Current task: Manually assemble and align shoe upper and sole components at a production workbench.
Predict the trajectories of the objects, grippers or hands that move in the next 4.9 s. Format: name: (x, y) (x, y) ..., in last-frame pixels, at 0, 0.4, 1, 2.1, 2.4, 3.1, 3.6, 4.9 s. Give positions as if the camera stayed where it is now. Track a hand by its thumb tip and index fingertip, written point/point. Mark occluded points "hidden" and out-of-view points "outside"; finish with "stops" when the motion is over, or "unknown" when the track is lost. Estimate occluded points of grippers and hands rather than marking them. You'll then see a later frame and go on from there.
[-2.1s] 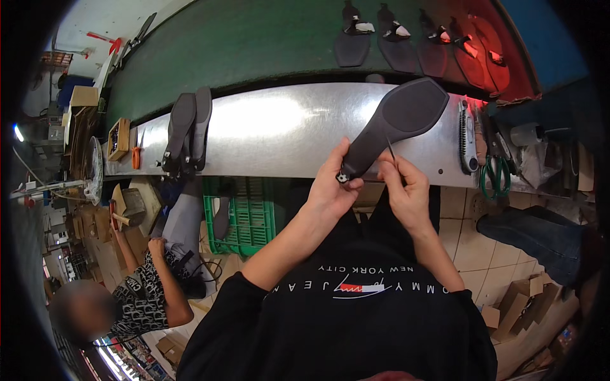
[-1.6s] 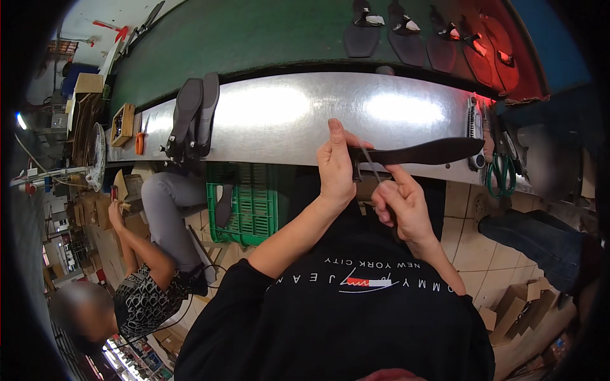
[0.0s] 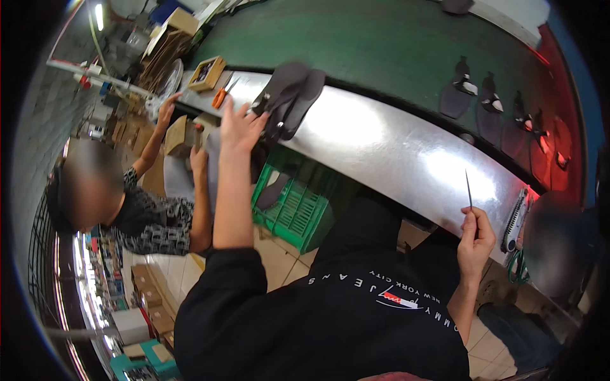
thin metal tool with wooden handle: (471, 205) (500, 193) (516, 200) (508, 218) stops
black shoe sole: (456, 96) (456, 96) (460, 86) (449, 233) (439, 240) (434, 243) (437, 250) (427, 246)
black heel with white patch: (466, 86) (466, 86) (461, 94) (423, 212) (418, 211) (417, 221) (421, 238) (422, 223)
left hand: (232, 98)/(251, 100) (354, 84)/(325, 61) (457, 99)/(454, 90) (413, 213)/(424, 194) (410, 220)/(422, 200) (408, 230)/(424, 211) (402, 234)/(426, 226) (410, 225)/(429, 212)
right hand: (470, 217)/(466, 214) (499, 212)/(506, 196) (503, 219)/(508, 209) (438, 252)/(457, 248) (433, 255)/(447, 229) (434, 255)/(443, 233) (433, 255)/(442, 234) (418, 253)/(427, 241)

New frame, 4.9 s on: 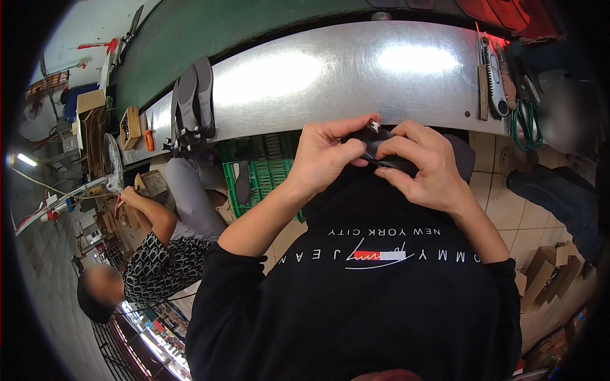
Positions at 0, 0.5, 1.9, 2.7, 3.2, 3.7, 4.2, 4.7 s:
thin metal tool with wooden handle: (481, 76) (481, 76) (481, 76) (485, 61) (471, 38) (451, 47) (364, 123) (374, 121)
black shoe sole: (396, 157) (391, 143) (381, 154) (334, 46) (295, 49) (345, 41) (379, 48) (394, 67)
black heel with white patch: (372, 135) (358, 133) (368, 149) (317, 107) (290, 125) (316, 111) (341, 119) (341, 119)
left hand: (361, 145)/(375, 118) (349, 131)/(367, 106) (359, 145)/(367, 142) (296, 99)/(304, 88) (280, 101)/(289, 97) (304, 84)/(316, 84) (334, 85)/(345, 91) (309, 88)/(347, 94)
right hand: (388, 172)/(389, 154) (383, 164)/(384, 152) (376, 143)/(380, 143) (479, 60)/(484, 39) (471, 69)/(470, 44) (467, 71)/(457, 46) (377, 135)/(368, 98) (383, 128)/(372, 108)

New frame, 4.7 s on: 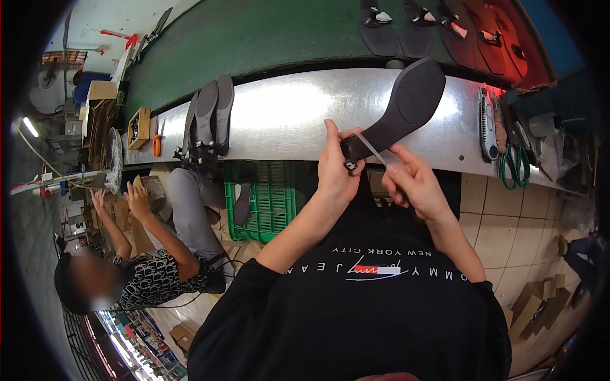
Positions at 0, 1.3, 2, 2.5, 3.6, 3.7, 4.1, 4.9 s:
thin metal tool with wooden handle: (381, 160) (348, 167) (384, 146) (407, 127) (465, 95) (467, 112) stops
black shoe sole: (402, 112) (387, 72) (206, 112) stops
black heel with white patch: (351, 155) (334, 144) (205, 151) stops
black shoe sole: (379, 33) (379, 33) (379, 33) (379, 33) (371, 19) (359, 14) (412, 144) (392, 163)
black heel with white patch: (378, 18) (378, 18) (378, 18) (378, 18) (368, 10) outside (384, 142) (358, 154)
left hand: (328, 124)/(360, 134) (293, 112)/(327, 122) (176, 183)/(183, 181) (275, 221)/(276, 225) (364, 16)/(356, 7) (351, 9)/(343, 4) (379, 152)/(382, 143) (346, 156)/(349, 136)
right hand: (389, 167)/(380, 148) (362, 180)/(359, 182) (389, 153)/(386, 156) (411, 136)/(405, 130) (459, 113)/(463, 93) (460, 115)/(462, 95) (429, 119)/(424, 112) (395, 184)/(397, 143)

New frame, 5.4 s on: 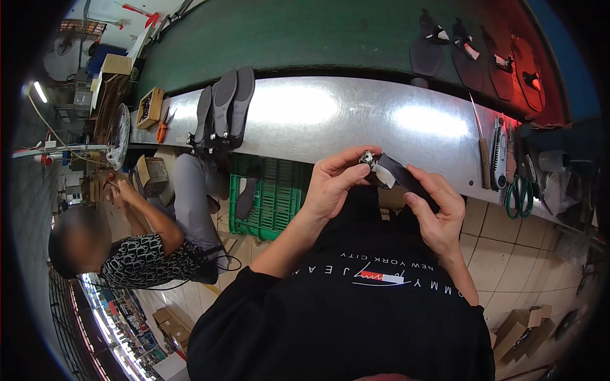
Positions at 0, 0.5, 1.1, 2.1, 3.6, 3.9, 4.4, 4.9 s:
black shoe sole: (405, 181) (401, 185) (405, 193) (409, 197) (402, 189) (400, 198) (397, 209) (396, 213)
black heel with white patch: (377, 169) (374, 170) (378, 180) (386, 184) (379, 176) (376, 193) (378, 204) (374, 208)
left hand: (364, 167)/(372, 150) (369, 175)/(375, 153) (370, 190)/(377, 167) (368, 193)/(385, 173) (369, 167)/(381, 148) (371, 175)/(388, 178) (379, 195)/(389, 194) (385, 197)/(385, 200)
right hand: (410, 194)/(411, 167) (402, 201)/(404, 173) (401, 206)/(402, 177) (399, 208)/(401, 180) (393, 206)/(397, 195) (397, 201)/(408, 193) (394, 207)/(405, 205) (396, 207)/(401, 204)

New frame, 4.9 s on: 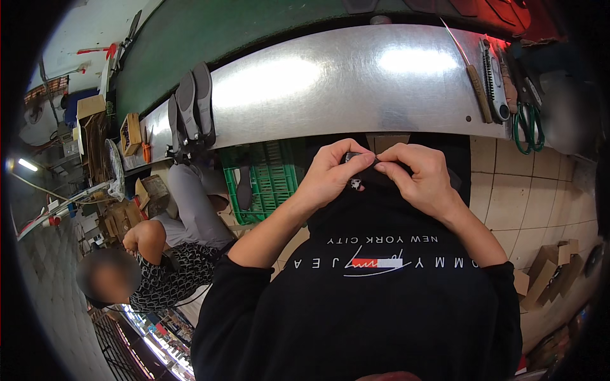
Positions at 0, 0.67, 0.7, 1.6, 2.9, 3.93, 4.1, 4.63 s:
thin metal tool with wooden handle: (471, 72) (452, 59) (447, 59) (376, 130) (355, 138) (384, 146) (385, 143) (392, 166)
black shoe sole: (381, 173) (340, 89) (345, 88) (386, 88) (278, 64) (335, 71) (322, 69) (310, 78)
black heel with white patch: (356, 171) (297, 141) (302, 140) (345, 141) (338, 134) (372, 114) (373, 112) (369, 128)
left hand: (368, 156)/(371, 159) (287, 124)/(299, 112) (291, 122)/(303, 109) (328, 115)/(343, 118) (287, 102)/(312, 109) (339, 105)/(353, 86) (349, 114)/(344, 84) (346, 133)/(337, 94)
right hand: (383, 165)/(388, 160) (455, 73)/(453, 57) (454, 75)/(451, 58) (380, 140)/(365, 126) (371, 148)/(373, 146) (379, 139)/(370, 108) (380, 140)/(369, 105) (385, 137)/(364, 115)

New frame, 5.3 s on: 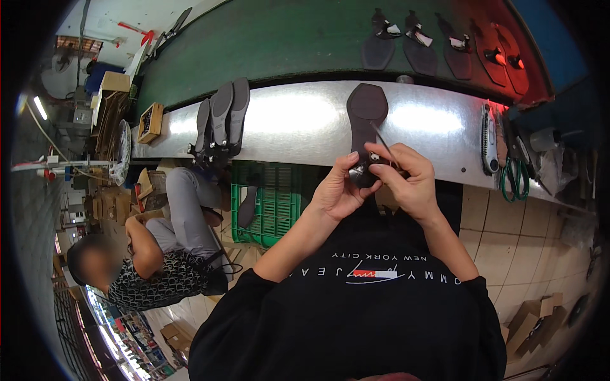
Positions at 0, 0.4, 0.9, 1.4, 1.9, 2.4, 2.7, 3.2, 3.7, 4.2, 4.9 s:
thin metal tool with wooden handle: (390, 155) (447, 133) (460, 120) (446, 120) (399, 162) (398, 182) (397, 179) (391, 173) (382, 184) (383, 186) (385, 189)
black shoe sole: (365, 124) (234, 96) (224, 111) stops
black heel with white patch: (365, 169) (245, 124) (232, 139) hidden hidden hidden hidden hidden hidden hidden hidden
black sole with heel: (247, 207) (247, 207) (247, 207) (262, 206) (284, 206) (366, 189) (366, 187) (350, 188) (355, 193) stops
left hand: (349, 153)/(368, 152) (218, 125)/(228, 120) (240, 203)/(238, 202) (255, 184)/(249, 188) (280, 183)/(272, 170) (361, 166)/(363, 147) (380, 175)/(376, 150) (368, 197)/(366, 156) (370, 209)/(366, 172) stops
right hand: (376, 174)/(373, 142) (448, 143)/(440, 128) (464, 125)/(458, 114) (453, 132)/(450, 124) (393, 173)/(383, 160) (373, 201)/(377, 193) (374, 196)/(376, 184) (398, 178)/(388, 150) (387, 192)/(374, 162) (387, 193)/(375, 162) (388, 196)/(375, 167)

